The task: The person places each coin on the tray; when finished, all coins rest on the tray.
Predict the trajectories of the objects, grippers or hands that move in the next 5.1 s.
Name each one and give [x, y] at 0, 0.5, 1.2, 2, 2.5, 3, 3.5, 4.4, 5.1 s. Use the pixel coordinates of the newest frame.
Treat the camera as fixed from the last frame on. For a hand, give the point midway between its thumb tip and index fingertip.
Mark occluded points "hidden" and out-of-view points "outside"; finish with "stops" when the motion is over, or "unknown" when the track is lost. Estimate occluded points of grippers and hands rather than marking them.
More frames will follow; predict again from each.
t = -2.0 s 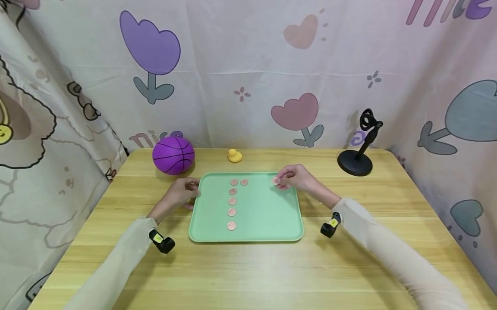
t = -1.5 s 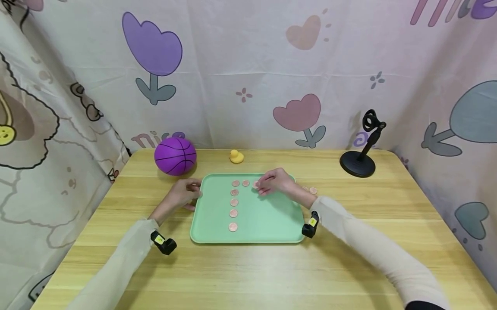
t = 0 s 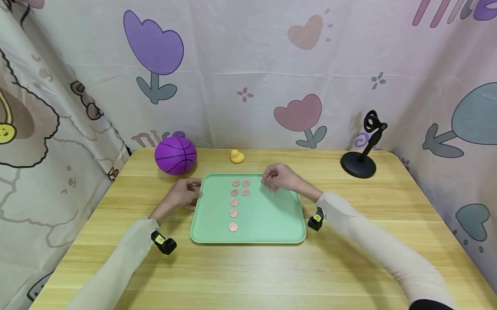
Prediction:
copper coin: [326, 203] [326, 203] [327, 202] [320, 195] [286, 192] [261, 192] [248, 199] [246, 203] [246, 203]
right hand: [259, 182] [292, 172] [324, 199] [317, 196] [284, 193] [258, 194] [245, 200] [256, 191] [306, 180]

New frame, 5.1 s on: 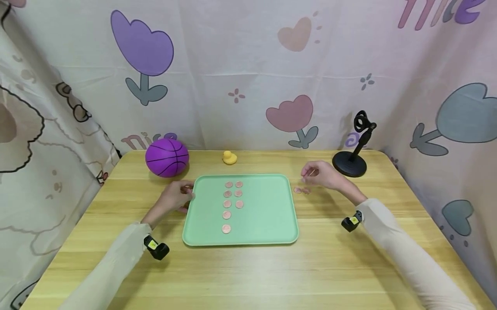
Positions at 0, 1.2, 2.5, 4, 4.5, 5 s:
copper coin: [306, 190] [301, 191] [296, 190] [238, 215] stops
right hand: [299, 180] [295, 192] [290, 191] [235, 217] [236, 218] [269, 182]

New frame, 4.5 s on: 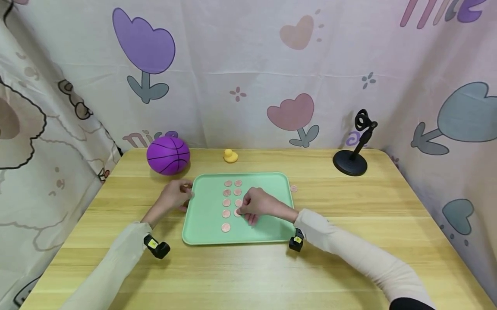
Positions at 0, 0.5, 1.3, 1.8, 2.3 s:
copper coin: [294, 189] [294, 188] [294, 187] [295, 179] [265, 205]
mint green tray: [241, 208] [241, 208] [241, 208] [246, 205] [251, 203]
left hand: [187, 191] [188, 189] [188, 189] [191, 188] [197, 186]
right hand: [237, 216] [270, 180] [289, 188] [292, 179] [261, 207]

